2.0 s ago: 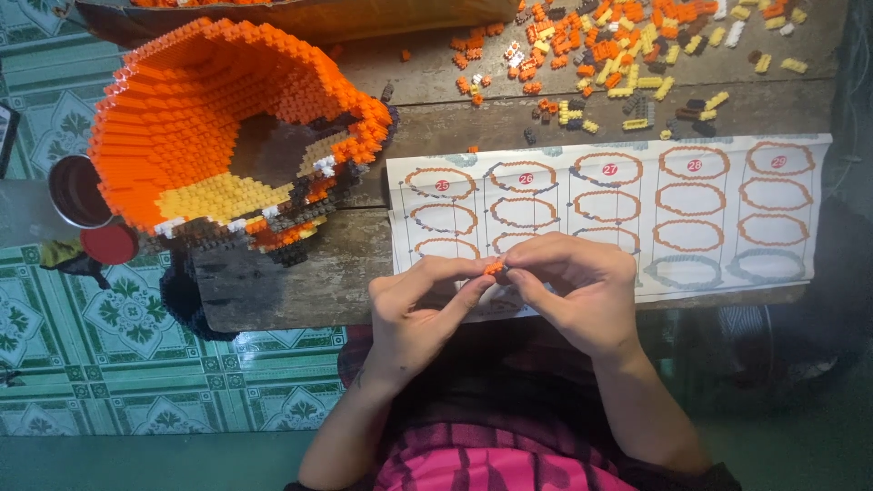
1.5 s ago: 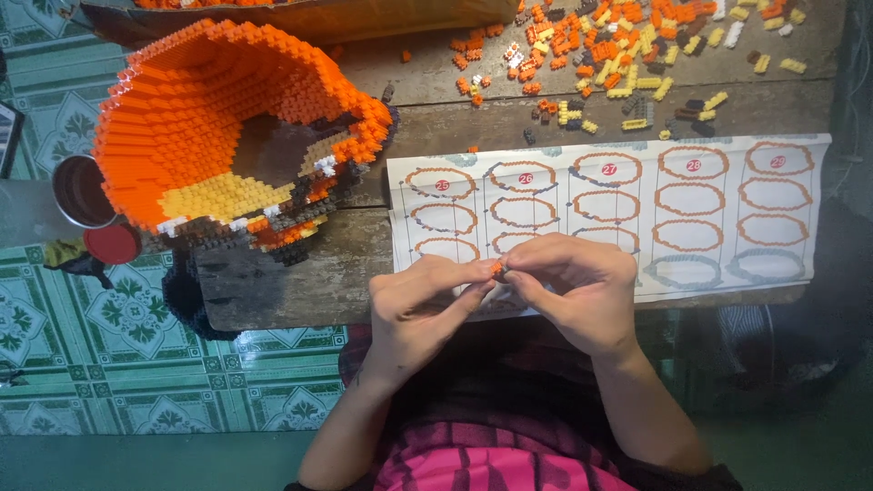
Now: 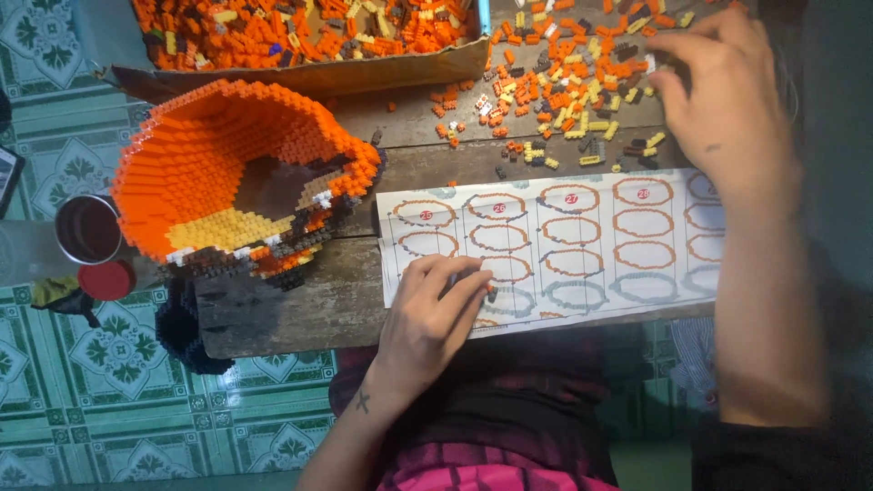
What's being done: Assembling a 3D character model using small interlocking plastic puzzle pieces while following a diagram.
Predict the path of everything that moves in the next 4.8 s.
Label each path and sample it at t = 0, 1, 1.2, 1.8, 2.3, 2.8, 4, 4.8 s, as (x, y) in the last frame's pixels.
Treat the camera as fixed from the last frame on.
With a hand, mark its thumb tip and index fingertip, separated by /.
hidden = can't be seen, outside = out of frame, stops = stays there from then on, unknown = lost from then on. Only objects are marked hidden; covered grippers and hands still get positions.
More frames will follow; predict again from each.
small white brick: (649, 63) (548, 128) (546, 129) (589, 86) hidden hidden hidden hidden
left hand: (485, 287)/(485, 268) (549, 144)/(544, 134) (542, 146)/(545, 130) (477, 125)/(481, 80) (474, 124)/(468, 110) (464, 119)/(472, 109) (473, 287)/(471, 288) (355, 284)/(360, 278)
right hand: (656, 72)/(649, 34) (546, 128)/(552, 117) (542, 130)/(554, 116) (596, 83)/(582, 74) (582, 88)/(568, 92) (582, 89)/(567, 86) (615, 142)/(619, 138) (523, 279)/(527, 275)

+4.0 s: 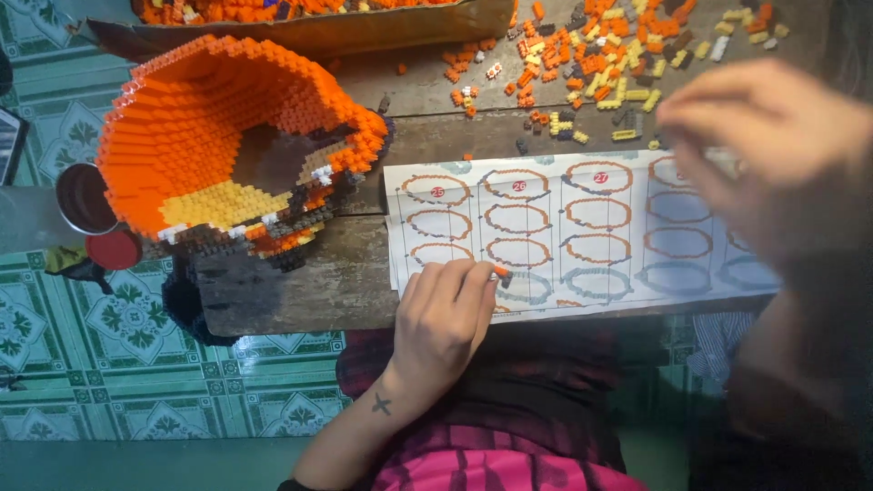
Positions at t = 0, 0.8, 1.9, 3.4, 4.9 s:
small white brick: hidden (361, 271) (402, 285) (424, 248) (424, 248)
left hand: (488, 274)/(486, 275) (361, 268)/(366, 263) (412, 291)/(406, 283) (507, 325)/(516, 287) (489, 323)/(503, 279)
right hand: (660, 116)/(665, 112) (542, 268)/(548, 264) (524, 264)/(522, 264) (519, 270)/(524, 274) (510, 265)/(511, 268)

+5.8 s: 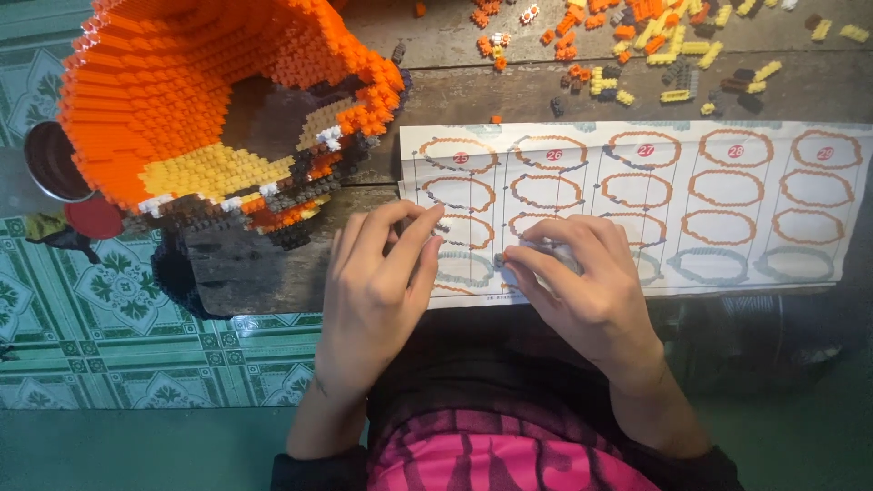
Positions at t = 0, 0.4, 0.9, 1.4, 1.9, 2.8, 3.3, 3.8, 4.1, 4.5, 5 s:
small orange and gray brick assembly: (506, 259) (503, 260) (498, 267) (495, 266) (495, 266) (496, 268) (492, 263) (495, 264) (509, 257) (495, 288) (409, 284)
small white brick: hidden hidden hidden hidden hidden hidden hidden hidden (524, 247) (472, 261) (392, 283)
small white brick: (441, 226) (426, 234) (489, 258) (492, 253) (493, 256) hidden hidden hidden (492, 267) (509, 283) (426, 284)
left hand: (431, 234)/(438, 210) (424, 241)/(419, 229) (481, 258)/(485, 251) (485, 259)/(489, 253) (488, 264)/(488, 255) (489, 266)/(488, 258) (485, 266)/(487, 257) (491, 278)/(486, 247) (499, 278)/(490, 242) (483, 293)/(479, 290) (398, 284)/(406, 272)
right hand: (509, 257)/(515, 252) (510, 258)/(516, 258) (507, 271)/(511, 269) (504, 267)/(510, 272) (500, 273)/(502, 273) (508, 271)/(495, 262) (507, 274)/(498, 264) (508, 272)/(502, 260) (582, 100)/(569, 76) (610, 96)/(588, 99) (600, 195)/(607, 197)

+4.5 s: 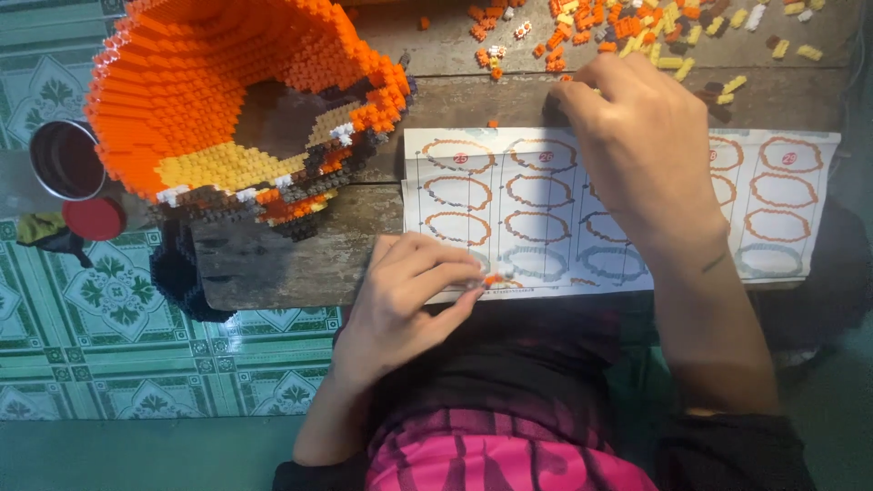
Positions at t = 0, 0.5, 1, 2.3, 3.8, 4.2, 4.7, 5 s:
small orange and gray brick assembly: (492, 278) (413, 271) (419, 264) (476, 304) (431, 295) (463, 299) (469, 316) (469, 317)
small white brick: (471, 252) (397, 269) (406, 258) (458, 302) hidden hidden hidden hidden
small white brick: (506, 273) (429, 271) (434, 267) (495, 301) (427, 294) (467, 295) (479, 305) (481, 306)
tiny dark brown brick: hidden (580, 189) (575, 217) (576, 210) (550, 230) (493, 287) (484, 295) (486, 297)
left hand: (481, 284)/(477, 280) (402, 272)/(409, 260) (429, 275)/(419, 247) (488, 315)/(469, 302) (446, 301)/(440, 288) (469, 309)/(471, 293) (482, 316)/(484, 301) (485, 317)/(486, 301)
right hand: (597, 102)/(577, 104) (589, 192)/(596, 193) (591, 228)/(583, 219) (504, 316)/(514, 311) (555, 240)/(554, 235) (514, 290)/(505, 276) (496, 303)/(491, 296) (498, 306)/(490, 300)

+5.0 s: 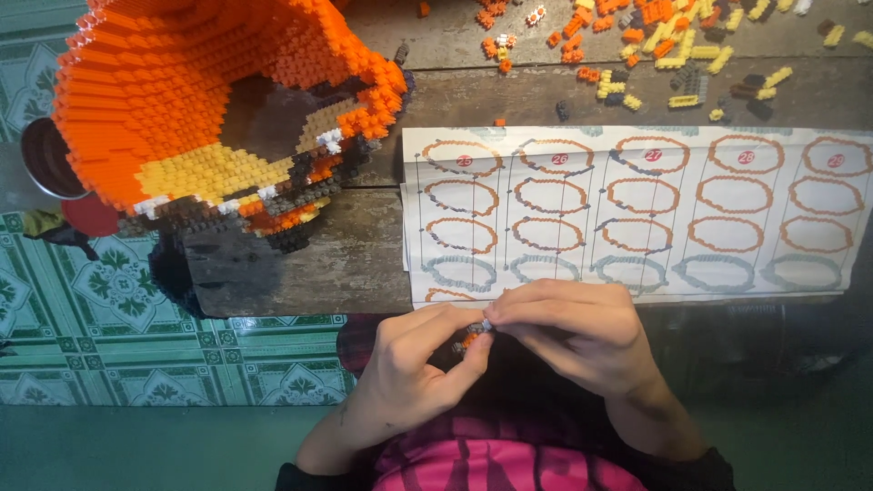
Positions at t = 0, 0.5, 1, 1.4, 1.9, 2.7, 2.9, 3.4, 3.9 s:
small orange and gray brick assembly: (471, 338) (475, 341) (474, 340) (476, 340) (498, 330) (505, 332) (508, 350) (430, 306) (399, 306)
small white brick: hidden hidden hidden hidden hidden hidden hidden (413, 302) (379, 307)
small white brick: (484, 326) (490, 327) (490, 325) (492, 324) (500, 326) (472, 318) (464, 316) (445, 311) (420, 303)
tiny dark brown brick: hidden hidden hidden hidden hidden hidden hidden (770, 3) (736, 88)
left hand: (488, 338)/(490, 319) (494, 340)/(497, 320) (495, 338)/(498, 317) (498, 337)/(501, 317) (503, 336)/(509, 318) (504, 338)/(508, 321) (506, 353)/(515, 334) (430, 312)/(437, 295) (416, 305)/(423, 292)
right hand: (502, 327)/(494, 320) (507, 325)/(501, 321) (506, 324)/(501, 316) (508, 326)/(504, 317) (514, 336)/(512, 328) (512, 341)/(515, 333) (554, 332)/(553, 323) (773, 9)/outside (727, 96)/(746, 89)

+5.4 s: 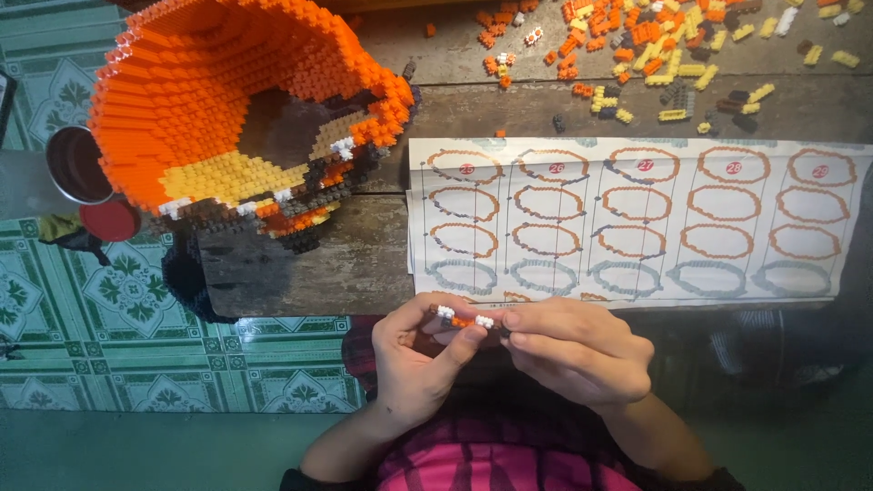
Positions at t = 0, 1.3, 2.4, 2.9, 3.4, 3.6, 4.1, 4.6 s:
small orange and gray brick assembly: (464, 321) (462, 323) (462, 325) (463, 326) (468, 333) (469, 332) (460, 334) (479, 270)
small white brick: (445, 312) (445, 319) (445, 321) (444, 326) (451, 334) (452, 331) (441, 334) (464, 264)
small white brick: (484, 322) (482, 318) (482, 322) (481, 319) (487, 325) (489, 327) (479, 334) (494, 276)
tiny dark brown brick: (434, 310) hidden hidden hidden hidden hidden (429, 334) (456, 254)
tiny dark brown brick: (502, 327) (499, 322) (498, 326) (496, 321) (500, 325) (502, 325) (495, 332) (508, 276)
left hand: (481, 326)/(473, 316) (482, 325)/(472, 322) (481, 330)/(470, 324) (483, 325)/(471, 323) (487, 331)/(480, 330) (490, 333)/(479, 331) (492, 339)/(471, 330) (482, 306)/(468, 282)
right hand: (501, 342)/(512, 337) (501, 332)/(505, 325) (495, 331)/(507, 326) (502, 331)/(504, 324) (509, 340)/(509, 326) (509, 342)/(509, 327) (500, 342)/(505, 336) (516, 280)/(522, 282)

